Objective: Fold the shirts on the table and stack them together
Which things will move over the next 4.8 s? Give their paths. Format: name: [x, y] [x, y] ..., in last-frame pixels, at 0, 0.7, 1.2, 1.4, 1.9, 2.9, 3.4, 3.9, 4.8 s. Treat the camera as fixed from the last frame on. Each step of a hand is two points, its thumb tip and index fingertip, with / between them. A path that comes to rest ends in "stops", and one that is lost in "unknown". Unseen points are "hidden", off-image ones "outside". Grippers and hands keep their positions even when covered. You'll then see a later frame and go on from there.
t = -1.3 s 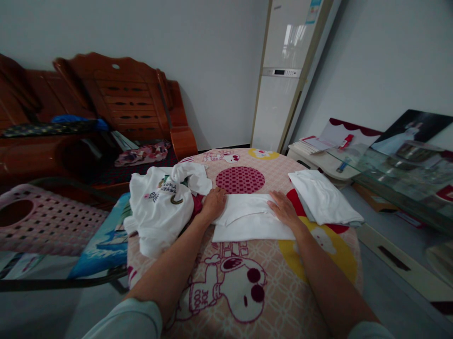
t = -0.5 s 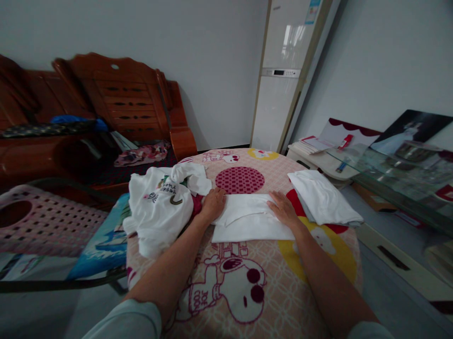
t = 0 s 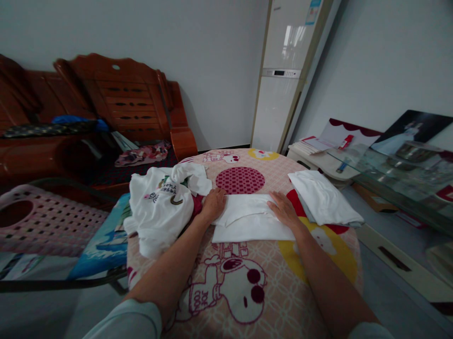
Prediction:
folded plain white shirt: [251, 218] [251, 218] [251, 218] [251, 218] [251, 217] [300, 191] [318, 183] [319, 193] [325, 196]
left hand: [224, 197]/[224, 196] [224, 197]/[225, 196] [224, 197]/[225, 196] [224, 197]/[225, 195] [225, 197]/[226, 193] [228, 193]/[228, 187] [228, 195]/[228, 187] [229, 198]/[230, 191] [226, 200]/[230, 194]
right hand: [269, 203]/[268, 193] [269, 203]/[268, 193] [269, 203]/[268, 194] [269, 203]/[268, 193] [266, 196]/[262, 195] [306, 176]/[307, 176] [332, 169]/[335, 171] [334, 181]/[338, 185] [275, 192]/[271, 187]

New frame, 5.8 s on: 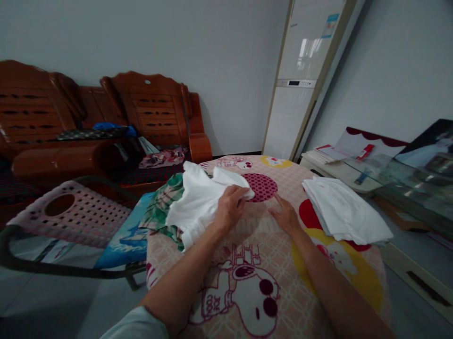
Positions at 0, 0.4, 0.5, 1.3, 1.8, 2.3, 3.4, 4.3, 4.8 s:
white T-shirt with colorful print: [202, 200] [233, 208] [242, 211] [252, 215] [258, 216] [259, 216] [261, 215] [261, 214] [255, 210]
left hand: [243, 197]/[248, 191] [258, 205]/[261, 200] [243, 197]/[246, 193] [237, 207]/[236, 202] [251, 213]/[251, 206] [251, 216]/[251, 216] [249, 203]/[244, 204] [246, 202]/[242, 202] [228, 189]/[225, 191]
right hand: [271, 209]/[272, 194] [278, 210]/[271, 200] [282, 208]/[275, 199] [291, 202]/[286, 198] [296, 200]/[283, 197] unknown

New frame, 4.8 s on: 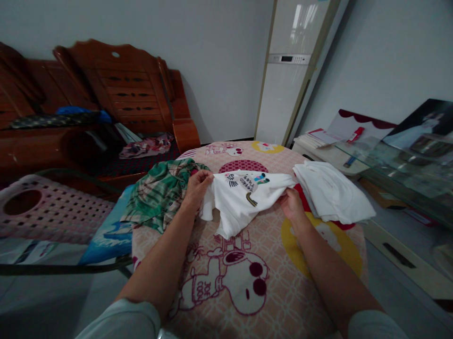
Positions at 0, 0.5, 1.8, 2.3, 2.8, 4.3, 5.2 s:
left hand: [215, 177]/[212, 178] [221, 183]/[220, 180] [231, 201]/[239, 201] [232, 197]/[239, 196] [231, 197]/[233, 195] [235, 198]/[227, 205] [236, 198]/[230, 202]

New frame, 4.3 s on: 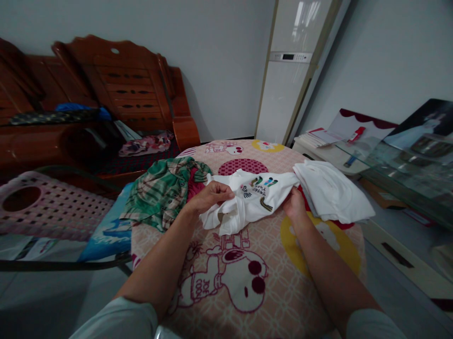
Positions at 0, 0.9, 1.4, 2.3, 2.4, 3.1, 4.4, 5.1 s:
left hand: [235, 196]/[227, 203] [235, 197]/[229, 200] [235, 196]/[229, 199] [235, 196]/[229, 201] [240, 193]/[233, 198] [254, 202]/[261, 199] [254, 187]/[256, 188] [249, 182]/[245, 188]
right hand: [287, 184]/[284, 183] [287, 185]/[285, 183] [287, 185]/[285, 184] [297, 182]/[299, 174] [289, 183]/[293, 168] [274, 194]/[267, 190] [266, 193]/[265, 191] [273, 189]/[272, 186]

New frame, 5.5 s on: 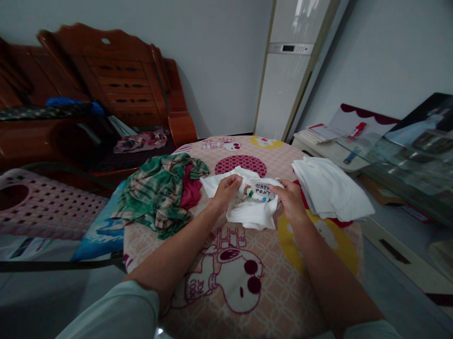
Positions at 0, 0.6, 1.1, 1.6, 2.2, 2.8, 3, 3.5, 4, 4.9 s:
white T-shirt with colorful print: [250, 197] [250, 197] [248, 207] [249, 206] [245, 205] [249, 200] [248, 200] [245, 202] [245, 201] [237, 169]
left hand: [245, 179]/[239, 187] [246, 180]/[242, 187] [233, 179]/[234, 175] [221, 187]/[225, 186] [223, 176]/[223, 179] [217, 177]/[215, 184] [211, 174]/[211, 180] [210, 175]/[210, 183] [215, 175]/[214, 181] [206, 162]/[202, 144]
right hand: [269, 187]/[270, 185] [271, 183]/[271, 186] [279, 182]/[271, 189] [277, 193]/[279, 183] [278, 193]/[278, 187] [292, 180]/[295, 173] [286, 182]/[291, 173] [268, 201]/[276, 205] [274, 191]/[274, 193] [291, 174]/[292, 160]

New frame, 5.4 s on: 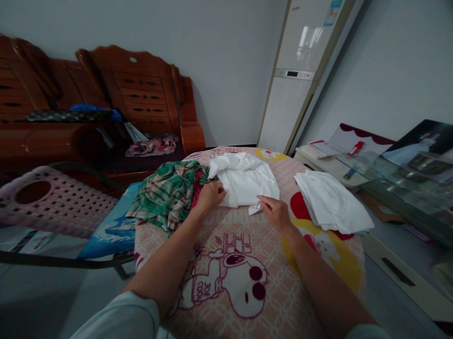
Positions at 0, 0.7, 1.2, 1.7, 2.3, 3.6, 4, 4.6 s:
white T-shirt with colorful print: [244, 180] [245, 179] [248, 194] [251, 194] [252, 206] [256, 203] [257, 201] [252, 201]
left hand: [224, 192]/[224, 194] [229, 185]/[227, 185] [214, 189]/[214, 187] [215, 193]/[220, 185] [231, 198]/[235, 194] [249, 211]/[249, 198] stops
right hand: [260, 203]/[255, 198] [273, 202]/[271, 202] [298, 198]/[298, 196] [307, 205]/[300, 193] [295, 198]/[293, 200] [270, 181]/[269, 178] [293, 197]/[288, 195] [274, 204]/[268, 202]

